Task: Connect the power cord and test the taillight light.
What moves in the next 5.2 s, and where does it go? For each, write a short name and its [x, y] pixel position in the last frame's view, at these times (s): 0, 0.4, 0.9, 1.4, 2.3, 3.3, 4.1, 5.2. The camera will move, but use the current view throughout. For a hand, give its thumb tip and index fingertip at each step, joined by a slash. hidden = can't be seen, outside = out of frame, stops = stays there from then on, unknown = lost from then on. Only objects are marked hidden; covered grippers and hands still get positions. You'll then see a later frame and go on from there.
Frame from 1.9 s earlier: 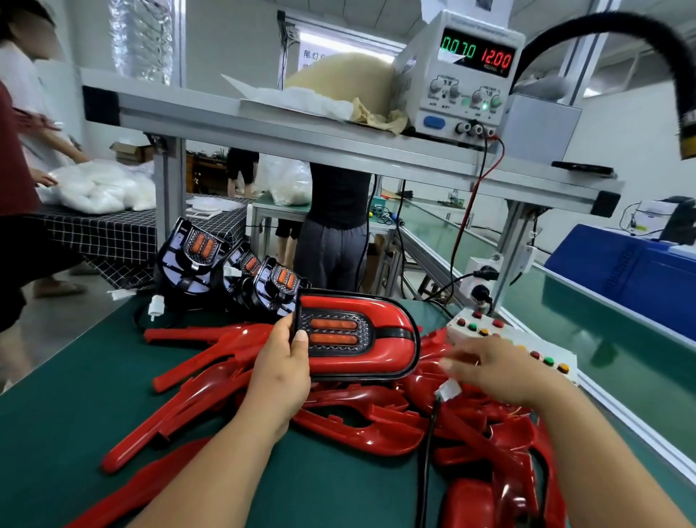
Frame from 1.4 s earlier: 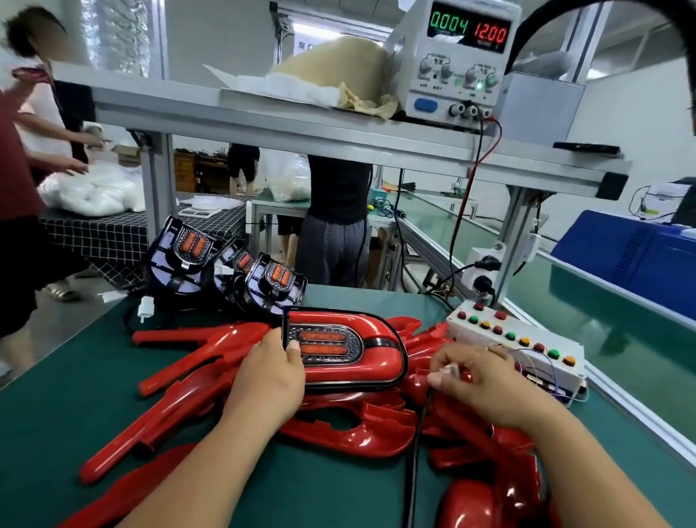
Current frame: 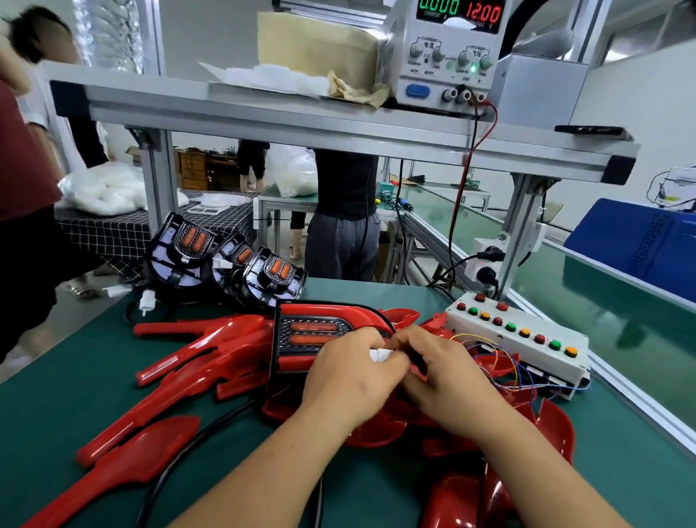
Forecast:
red taillight with black cord: [321, 335] [321, 335] [321, 335] [321, 335] [324, 343] [308, 313] [291, 275] outside
white test connector with colored wires: [395, 355] [395, 352] [421, 362] hidden hidden [400, 390] stops
left hand: [403, 351]/[381, 363] [407, 353]/[398, 360] [411, 322]/[392, 325] [293, 198]/[297, 195] [247, 314]/[258, 334] [261, 302]/[241, 278] [256, 279]/[264, 265] outside
right hand: [397, 369]/[383, 354] [395, 370]/[387, 356] [392, 363]/[412, 370] [335, 405]/[354, 414] [346, 289]/[364, 319] [317, 287]/[321, 282] [326, 251]/[336, 258] outside

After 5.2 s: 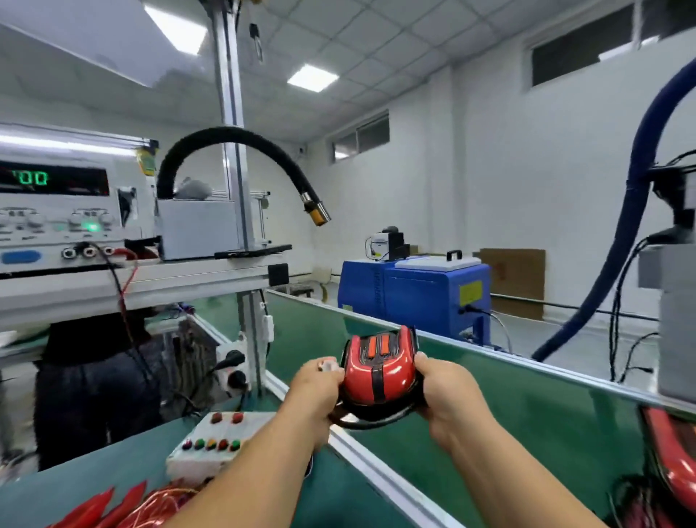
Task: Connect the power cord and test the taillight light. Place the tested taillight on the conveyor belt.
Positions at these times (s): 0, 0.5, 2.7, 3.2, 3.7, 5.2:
red taillight with black cord: [378, 370] [356, 354] [543, 486] hidden hidden hidden
left hand: [337, 373]/[343, 363] [327, 355]/[321, 333] [462, 467]/[446, 427] outside/[108, 502] outside outside
right hand: [410, 359]/[394, 369] [381, 366]/[365, 356] unknown

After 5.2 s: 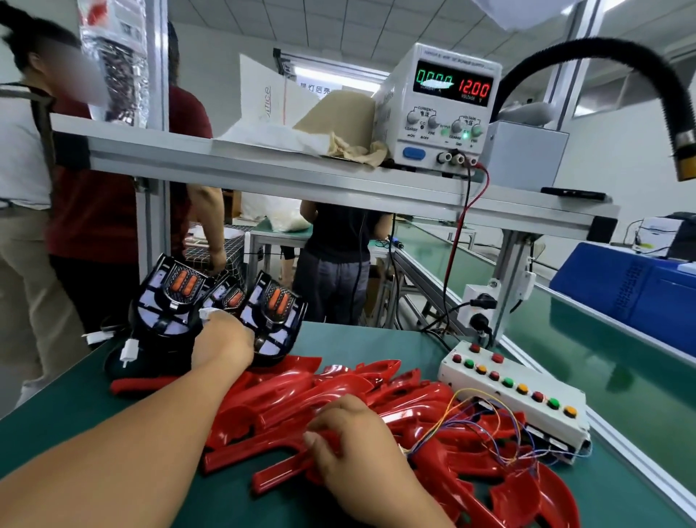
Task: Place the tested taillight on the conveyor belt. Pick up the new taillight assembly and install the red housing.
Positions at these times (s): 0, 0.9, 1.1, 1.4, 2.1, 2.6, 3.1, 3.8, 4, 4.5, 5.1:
black taillight assembly with cord: [272, 316] [343, 355] [299, 421] [271, 392] [222, 365] [269, 379] [291, 397] [296, 399] [297, 395] [325, 394] [299, 423]
curved red housing piece: hidden hidden hidden hidden [392, 383] [313, 378] [342, 359] [325, 357] [326, 352] [345, 352] [314, 382]
left hand: [241, 332]/[219, 329] [272, 362]/[295, 364] [262, 364]/[310, 375] [250, 361]/[285, 375] [200, 350]/[237, 345] [246, 370]/[289, 357] [250, 372]/[311, 365] [261, 379]/[318, 370] [260, 375]/[319, 367] [218, 336]/[217, 357] [263, 370]/[270, 363]
right hand: [299, 424]/[299, 415] [391, 349]/[374, 347] [347, 366]/[336, 365] [370, 447]/[386, 459] [397, 402]/[404, 416] [337, 382]/[327, 396] [371, 365]/[354, 381] [357, 375]/[368, 376] [360, 364]/[350, 372] [386, 357]/[377, 355] [345, 405]/[357, 380]

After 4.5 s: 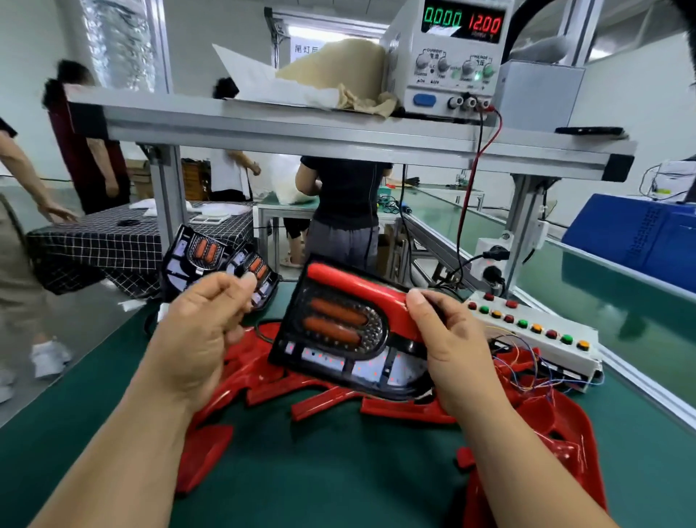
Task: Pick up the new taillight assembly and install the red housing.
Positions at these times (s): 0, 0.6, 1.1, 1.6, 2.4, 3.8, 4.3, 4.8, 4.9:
black taillight assembly with cord: [353, 332] [334, 352] [332, 362] [332, 363] [337, 366] [365, 320] [386, 317] [384, 322] [393, 332]
curved red housing piece: [370, 294] [345, 318] [346, 323] [346, 321] [350, 325] [379, 285] [402, 287] [400, 291] [402, 296]
curved red housing piece: hidden hidden hidden hidden hidden hidden [193, 421] [296, 297] [342, 320]
left hand: [255, 279]/[256, 298] [297, 310]/[303, 304] [308, 322]/[314, 313] [301, 317]/[307, 310] [298, 317]/[294, 302] [265, 310]/[252, 284] [241, 399]/[233, 389] [283, 313]/[300, 282] [324, 342]/[336, 295]
right hand: [409, 294]/[399, 296] [375, 336]/[384, 313] [381, 329]/[384, 316] [380, 327]/[393, 301] [384, 324]/[372, 315] [413, 305]/[398, 303] [429, 301]/[421, 305] [427, 302]/[413, 305] [430, 296]/[407, 305]

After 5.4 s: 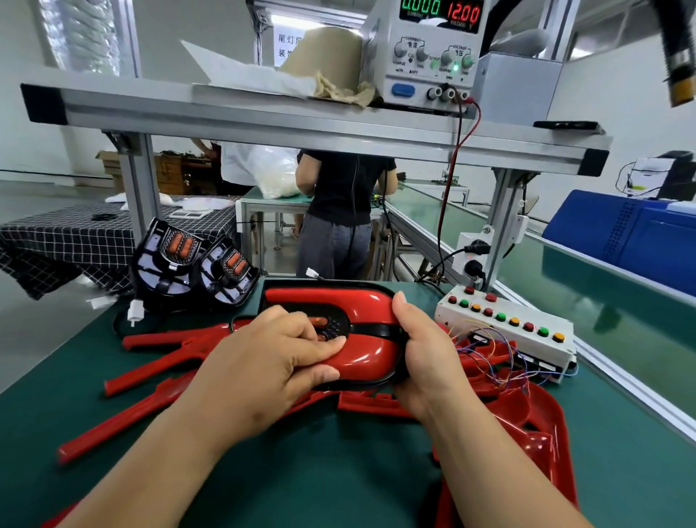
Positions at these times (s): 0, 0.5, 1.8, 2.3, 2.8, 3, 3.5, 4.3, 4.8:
black taillight assembly with cord: [335, 330] [340, 328] [336, 311] [340, 306] [336, 301] [338, 300] [346, 300] [324, 330] [316, 405]
curved red housing piece: [343, 299] [348, 296] [350, 277] [356, 272] [352, 266] [351, 266] [361, 267] [335, 288] [306, 355]
curved red housing piece: [350, 359] [363, 357] [343, 344] [342, 341] [337, 336] [338, 334] [344, 335] [332, 368] [339, 434]
left hand: [341, 371]/[354, 336] [356, 369]/[363, 339] [302, 327]/[297, 282] [279, 330]/[289, 283] [276, 323]/[290, 285] [277, 322]/[289, 286] [289, 322]/[296, 285] [256, 304]/[298, 318] [225, 313]/[222, 299]
right hand: [393, 295]/[367, 308] [398, 295]/[372, 309] [404, 282]/[377, 290] [381, 334]/[376, 292] [378, 328]/[374, 288] [383, 326]/[375, 288] [384, 322]/[379, 298] [368, 334]/[359, 300] [358, 367]/[342, 354]

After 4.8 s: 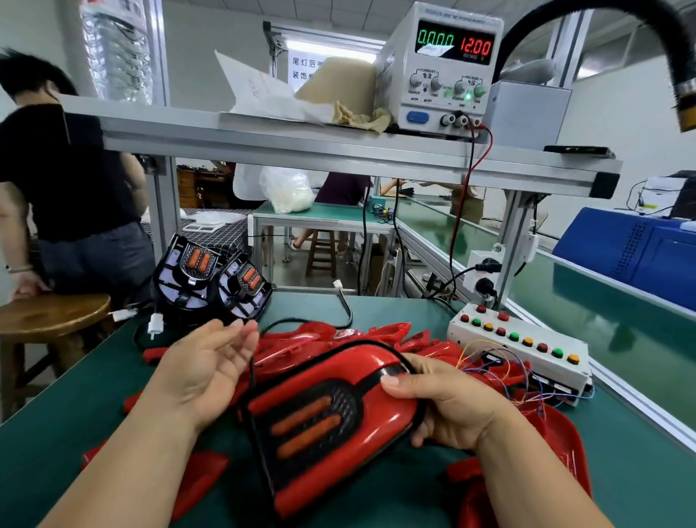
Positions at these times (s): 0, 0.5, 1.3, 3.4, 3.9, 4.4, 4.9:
black taillight assembly with cord: [332, 422] [327, 449] [324, 431] stops
curved red housing piece: [324, 372] [326, 401] [346, 393] stops
curved red housing piece: [357, 453] [343, 492] [337, 467] stops
white test connector with colored wires: [414, 405] [414, 405] [414, 405] [414, 405] [414, 405] [416, 405] [398, 343]
left hand: [244, 329]/[241, 315] [259, 351]/[253, 330] [285, 342]/[296, 326] [466, 326]/[486, 281] [367, 265]/[378, 240] [322, 332]/[321, 332] [345, 343]/[353, 334]
right hand: [376, 387]/[359, 372] [363, 430]/[372, 428] [376, 355]/[377, 313] unknown

